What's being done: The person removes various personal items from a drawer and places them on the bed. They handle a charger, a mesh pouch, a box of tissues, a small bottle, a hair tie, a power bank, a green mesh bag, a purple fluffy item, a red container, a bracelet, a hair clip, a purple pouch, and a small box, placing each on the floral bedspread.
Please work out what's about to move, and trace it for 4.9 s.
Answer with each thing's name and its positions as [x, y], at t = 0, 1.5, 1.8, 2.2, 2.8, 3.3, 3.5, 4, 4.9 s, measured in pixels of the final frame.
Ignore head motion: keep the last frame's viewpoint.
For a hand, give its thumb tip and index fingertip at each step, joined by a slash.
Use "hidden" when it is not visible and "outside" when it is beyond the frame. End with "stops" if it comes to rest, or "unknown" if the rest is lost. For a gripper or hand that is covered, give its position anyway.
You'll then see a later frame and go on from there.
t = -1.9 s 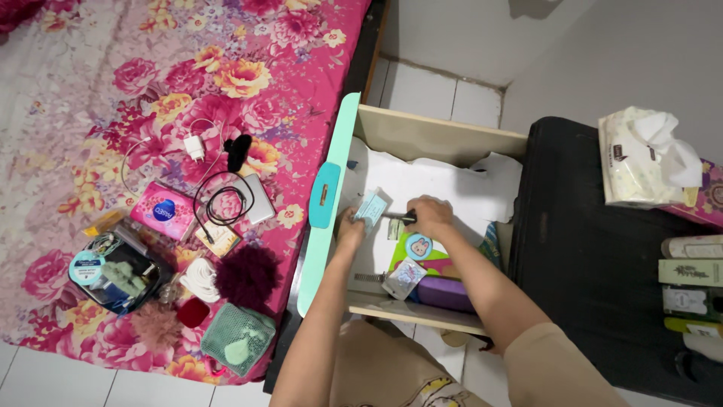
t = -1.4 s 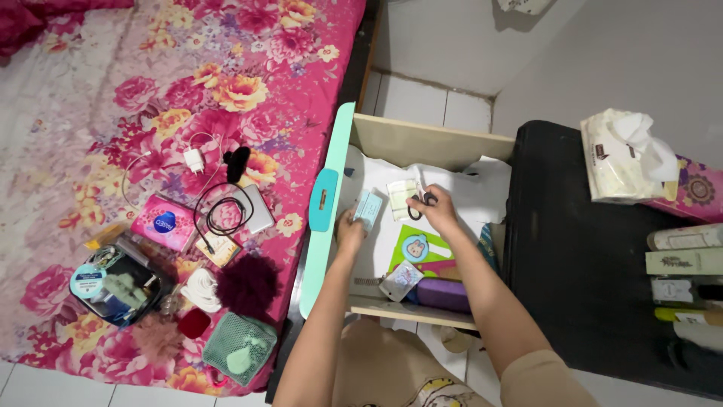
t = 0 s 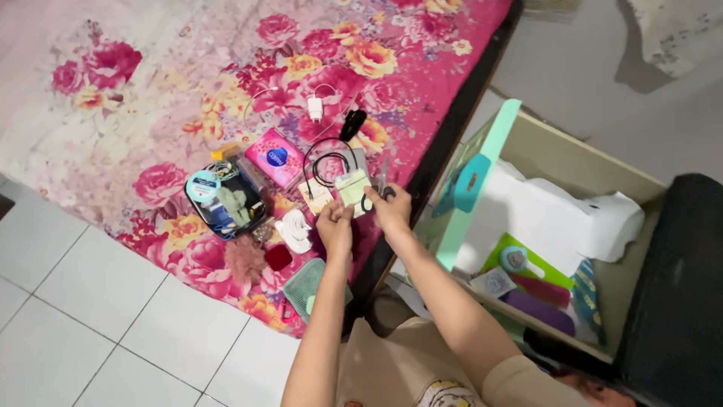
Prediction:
black-handled scissors: [381, 192] [342, 203] [340, 203] [346, 194] [357, 195] [368, 196] stops
folded pale green paper: [354, 191] [357, 214] stops
purple glasses case: [540, 312] [540, 312] [540, 312] [540, 312] [540, 312] [540, 312] [540, 312] [510, 317] [549, 287]
left hand: [350, 206]/[343, 200] [336, 205]/[330, 202] [340, 209]/[336, 204] [339, 196]/[338, 193] [374, 174]/[378, 170] [514, 228]/[514, 229] [522, 261]/[515, 255] [502, 292]/[497, 280] [525, 238]/[523, 256]
right hand: [366, 187]/[375, 189] [344, 209]/[341, 201] [342, 202]/[340, 196] [346, 193]/[358, 181] [397, 176]/[393, 161] [550, 253]/[541, 238] [538, 282]/[540, 271] [518, 321]/[521, 306] [556, 283]/[544, 255]

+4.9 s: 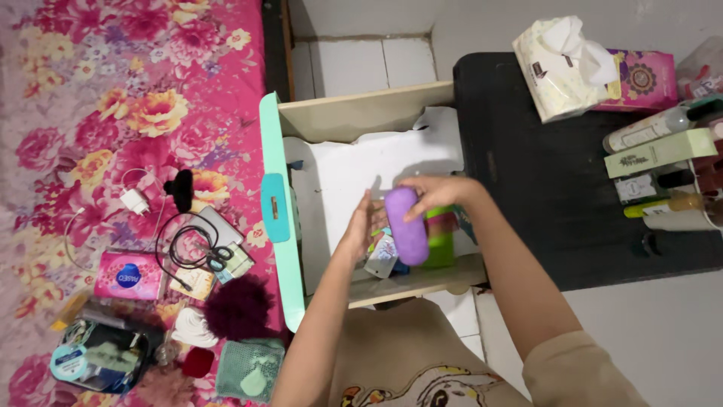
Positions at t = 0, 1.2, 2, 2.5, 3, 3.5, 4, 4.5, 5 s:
purple glasses case: [407, 226] [154, 289] [188, 287] stops
small white packet with blue print: [383, 257] [383, 257] [383, 257] [383, 257] [383, 257] [383, 257] [383, 257] [389, 247] [391, 217]
left hand: [368, 192]/[386, 202] [149, 317]/[148, 306] [177, 309]/[171, 309] [185, 310]/[182, 311] [170, 270]/[174, 256] [286, 216]/[297, 198] [404, 203]/[396, 201] [385, 239]/[379, 235] [377, 190]/[379, 216]
right hand: [407, 221]/[393, 195] [151, 266]/[169, 245] [197, 274]/[201, 259] [183, 276]/[182, 247] [151, 237]/[146, 226] [351, 177]/[338, 166] [411, 220]/[407, 212] [405, 238]/[394, 225] [399, 225]/[403, 214]

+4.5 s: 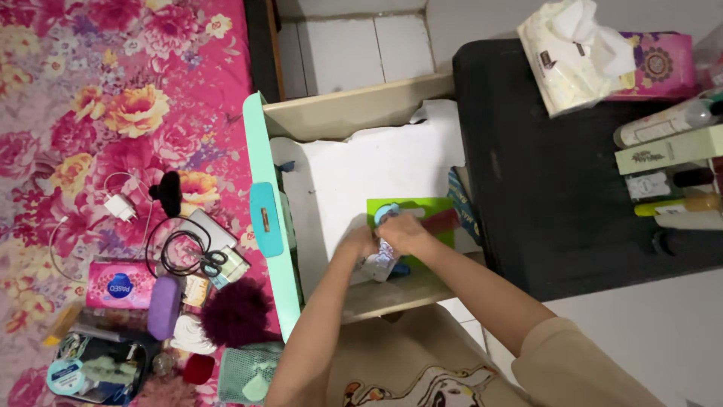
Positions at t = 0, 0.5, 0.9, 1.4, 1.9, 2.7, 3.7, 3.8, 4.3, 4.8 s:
small white packet with blue print: [381, 260] [380, 234] [354, 202] [216, 243] [200, 226] [211, 191] stops
left hand: [377, 248]/[371, 243] [366, 202]/[370, 227] [355, 219]/[349, 207] [225, 266]/[219, 257] [205, 242]/[199, 241] [225, 211]/[217, 199] [182, 213]/[188, 201] [218, 215]/[225, 204] [390, 220]/[389, 215] [381, 224]/[378, 223]
right hand: [397, 252]/[385, 238] [388, 242]/[393, 230] [365, 224]/[363, 204] [246, 254]/[249, 244] [220, 229]/[221, 222] [213, 205]/[215, 196] [264, 189]/[259, 178] [319, 193]/[313, 184] [409, 221]/[406, 203] [404, 234]/[391, 207]

